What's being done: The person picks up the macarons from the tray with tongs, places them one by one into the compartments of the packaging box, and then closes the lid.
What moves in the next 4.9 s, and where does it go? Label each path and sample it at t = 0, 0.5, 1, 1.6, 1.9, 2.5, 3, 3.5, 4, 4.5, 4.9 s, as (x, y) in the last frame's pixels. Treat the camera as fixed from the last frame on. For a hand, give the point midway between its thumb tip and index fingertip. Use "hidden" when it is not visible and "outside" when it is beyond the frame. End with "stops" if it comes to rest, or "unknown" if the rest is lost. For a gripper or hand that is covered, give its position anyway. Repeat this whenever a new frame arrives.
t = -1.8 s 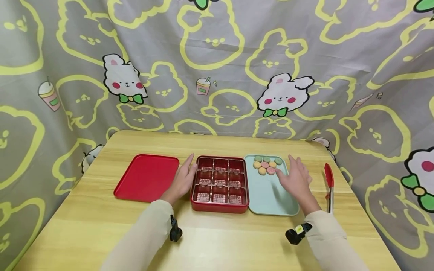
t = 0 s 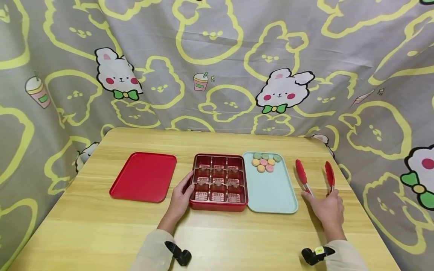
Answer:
red-tipped metal tongs: (319, 188) (317, 189) (310, 188) (293, 187) (286, 189) (280, 189) (278, 186) (275, 184) (273, 180) (266, 176) (261, 177)
yellow macaron: (261, 169) (261, 169) (261, 169) (261, 169) (261, 169) (261, 169) (260, 167) (258, 166) (256, 162) (248, 159) (241, 160)
right hand: (321, 194) (321, 193) (314, 192) (299, 194) (293, 195) (287, 194) (285, 191) (282, 189) (279, 185) (273, 182) (267, 183)

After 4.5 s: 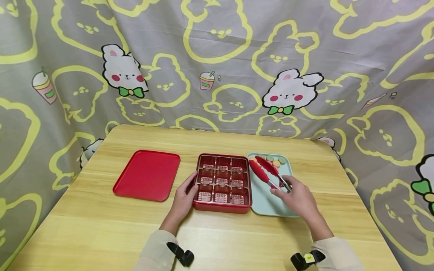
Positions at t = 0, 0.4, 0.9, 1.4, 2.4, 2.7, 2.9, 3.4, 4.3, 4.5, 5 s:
red-tipped metal tongs: (275, 180) (269, 181) (267, 182) (268, 181) (281, 177) (280, 177) (280, 175) (277, 175) (277, 169) (274, 166) (258, 169)
yellow macaron: (253, 160) (246, 161) (244, 163) (239, 169) stops
yellow macaron: (259, 163) (259, 163) (259, 163) (259, 163) (259, 163) (259, 163) (259, 163) (258, 162) (257, 155) (254, 152) (237, 156)
right hand: (278, 184) (272, 185) (270, 187) (271, 186) (285, 182) (283, 180) (282, 179) (280, 177) (281, 172) (279, 170) (262, 173)

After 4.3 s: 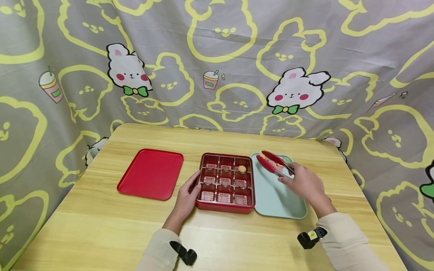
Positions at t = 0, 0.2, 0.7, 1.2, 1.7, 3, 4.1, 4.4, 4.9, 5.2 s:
red-tipped metal tongs: (281, 169) (278, 167) (261, 169) (250, 173) (250, 174) (287, 172) (306, 177) (305, 178) stops
yellow macaron: (261, 155) (258, 153) (240, 156) (228, 162) (225, 167) stops
right hand: (285, 173) (283, 171) (265, 173) (254, 178) (255, 178) (290, 175) (309, 184) stops

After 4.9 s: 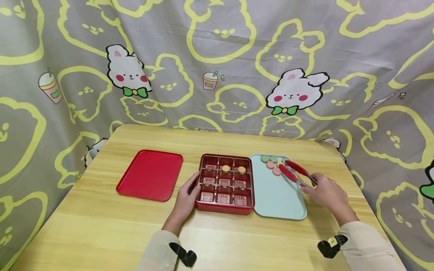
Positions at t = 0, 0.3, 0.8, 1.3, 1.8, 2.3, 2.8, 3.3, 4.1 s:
red-tipped metal tongs: (304, 178) (301, 180) (301, 180) (299, 176) (289, 170) (272, 170) (256, 168) (239, 172) (235, 173)
yellow macaron: (280, 164) (282, 165) (282, 165) (279, 161) (269, 155) (251, 153) (235, 153) (217, 159) (209, 167)
right hand: (308, 186) (306, 186) (305, 186) (301, 183) (293, 176) (276, 173) (259, 173) (243, 175) (238, 176)

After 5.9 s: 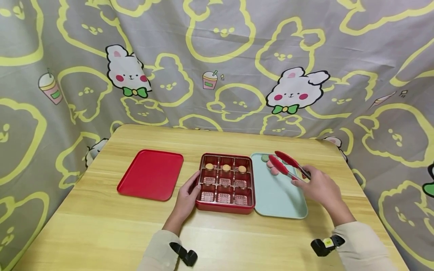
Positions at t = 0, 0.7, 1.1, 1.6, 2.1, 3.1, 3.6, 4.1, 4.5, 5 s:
red-tipped metal tongs: (294, 171) (307, 172) (304, 172) (303, 171) (294, 172) (272, 187) (272, 188) (278, 186) (289, 180) (302, 177)
green macaron: (286, 160) (286, 160) (286, 159) (283, 157) (272, 157) (246, 174) (240, 183) stops
right hand: (297, 176) (310, 178) (307, 178) (306, 176) (299, 177) (278, 193) (278, 194) (284, 191) (294, 187) (305, 183)

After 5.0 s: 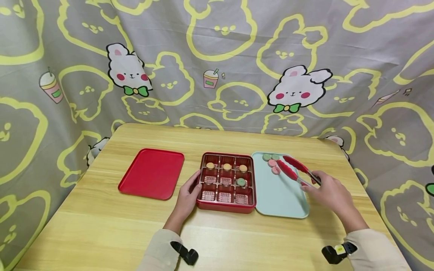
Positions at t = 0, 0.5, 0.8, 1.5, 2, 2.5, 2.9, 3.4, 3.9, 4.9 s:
red-tipped metal tongs: (304, 176) (305, 175) (301, 175) (296, 173) (294, 171) (293, 171) (292, 170) (284, 172) (272, 176) (256, 185)
green macaron: (275, 157) (275, 157) (275, 157) (275, 157) (274, 156) (274, 156) (270, 155) (260, 156) (247, 161) (225, 181)
right hand: (306, 182) (308, 182) (305, 181) (301, 178) (298, 176) (298, 175) (296, 175) (289, 177) (277, 181) (262, 190)

